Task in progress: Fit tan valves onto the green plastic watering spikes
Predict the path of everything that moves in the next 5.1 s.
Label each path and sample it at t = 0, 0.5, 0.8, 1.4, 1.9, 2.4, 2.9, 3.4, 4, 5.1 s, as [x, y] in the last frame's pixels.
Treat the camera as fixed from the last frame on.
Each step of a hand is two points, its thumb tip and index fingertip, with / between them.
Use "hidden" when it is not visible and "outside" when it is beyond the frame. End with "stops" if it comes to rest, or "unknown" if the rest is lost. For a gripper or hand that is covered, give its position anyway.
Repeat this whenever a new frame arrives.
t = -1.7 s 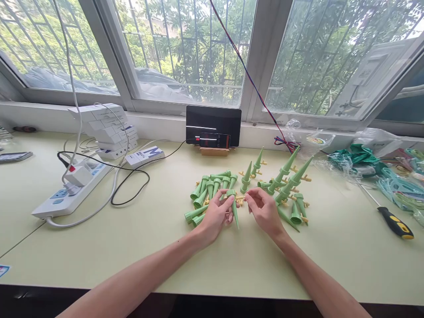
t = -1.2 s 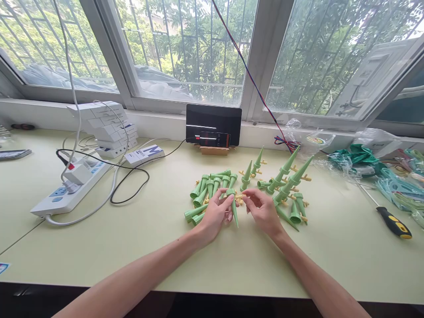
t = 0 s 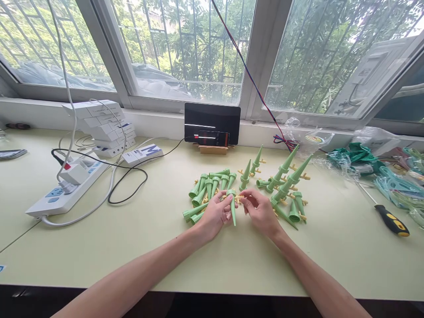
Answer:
left hand: [235, 193]/[232, 196] [236, 195]/[234, 195] [236, 195]/[234, 194] [236, 194]/[233, 194] [235, 193]/[233, 193] [234, 193]/[233, 193] [235, 194]/[234, 193] [235, 193]/[233, 193] [236, 195]/[235, 193] [241, 201]/[236, 192]
right hand: [241, 197]/[239, 199] [242, 195]/[242, 205] [242, 196]/[241, 203] [242, 194]/[241, 206] [241, 197]/[239, 199] [240, 197]/[237, 197] [242, 195]/[242, 207] [241, 197]/[239, 198] [243, 195]/[242, 205] [243, 196]/[245, 209]

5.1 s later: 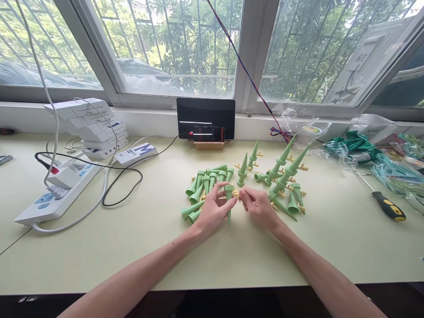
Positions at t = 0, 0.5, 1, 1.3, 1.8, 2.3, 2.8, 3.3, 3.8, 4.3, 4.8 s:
left hand: [238, 197]/[233, 187] [237, 195]/[229, 186] [238, 196]/[231, 187] [239, 198]/[232, 188] [240, 198]/[233, 189] [238, 195]/[231, 188] [240, 197]/[231, 188] [240, 198]/[233, 189] [239, 198]/[233, 189] [240, 198]/[232, 189] [232, 188]/[235, 192]
right hand: [240, 191]/[243, 204] [239, 193]/[237, 194] [240, 192]/[239, 197] [241, 192]/[242, 201] [241, 191]/[246, 205] [238, 193]/[237, 196] [240, 193]/[239, 200] [240, 192]/[247, 205] [241, 192]/[247, 205] [240, 193]/[247, 205] [241, 191]/[243, 204]

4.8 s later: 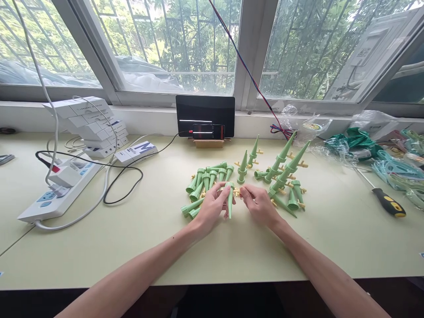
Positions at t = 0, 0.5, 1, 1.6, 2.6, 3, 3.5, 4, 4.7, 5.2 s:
green plastic watering spike: [230, 200] [231, 194] [230, 192] [236, 192] [253, 183] [254, 185] [253, 184] stops
left hand: [232, 186]/[234, 189] [232, 185]/[229, 198] [230, 184]/[226, 199] [231, 186]/[230, 198] [232, 186]/[232, 200] [232, 187]/[233, 201] [234, 188]/[234, 203] [250, 227]/[243, 231] [245, 248]/[242, 251] [246, 248]/[237, 248]
right hand: [240, 188]/[243, 201] [241, 187]/[245, 202] [242, 186]/[244, 198] [237, 195]/[235, 191] [257, 176]/[257, 183] [257, 177]/[257, 183] [256, 178]/[259, 170] [243, 189]/[242, 189] [217, 208]/[211, 202] [218, 209]/[215, 210]

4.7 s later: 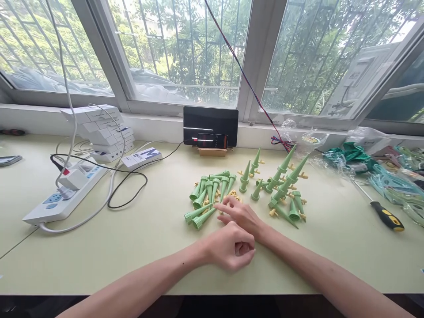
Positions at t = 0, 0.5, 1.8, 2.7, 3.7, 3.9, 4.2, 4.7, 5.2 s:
green plastic watering spike: [203, 219] [207, 219] [218, 212] [224, 188] [209, 190] [207, 191] [207, 192] [202, 189] [202, 189]
tan plastic valve: hidden hidden hidden [231, 219] [219, 231] [218, 229] [221, 222] [227, 200] hidden
left hand: [249, 257]/[247, 260] [249, 257]/[241, 257] [225, 193]/[221, 203] [214, 179]/[218, 181] [201, 175]/[207, 176] [200, 174]/[206, 178] [200, 175]/[206, 180] [199, 170]/[202, 179] [198, 170]/[201, 180]
right hand: [221, 216]/[215, 209] [221, 216]/[219, 218] [233, 210]/[233, 214] [239, 193]/[239, 201] [217, 238]/[217, 233] [220, 231]/[219, 235] [224, 224]/[222, 230] [231, 204]/[229, 210] [221, 189]/[221, 193]

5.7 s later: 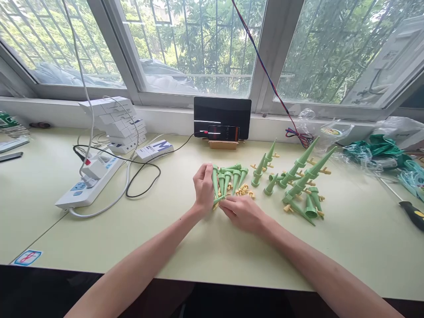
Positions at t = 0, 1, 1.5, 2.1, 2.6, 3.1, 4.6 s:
green plastic watering spike: [215, 181] [215, 181] [215, 181] [223, 187] [234, 194] [234, 197] [230, 196]
tan plastic valve: [217, 206] [219, 209] [221, 208] [236, 202] [244, 192] stops
left hand: [213, 163]/[216, 173] [217, 165]/[217, 177] [215, 164]/[218, 174] [224, 168]/[224, 179] [237, 176]/[240, 179] [240, 179]/[241, 183] [241, 182]/[242, 186]
right hand: [223, 204]/[224, 212] [223, 209]/[223, 213] [224, 210]/[225, 210] [240, 203]/[241, 207] [248, 191]/[248, 195] [246, 193]/[247, 197] [247, 195]/[247, 199]

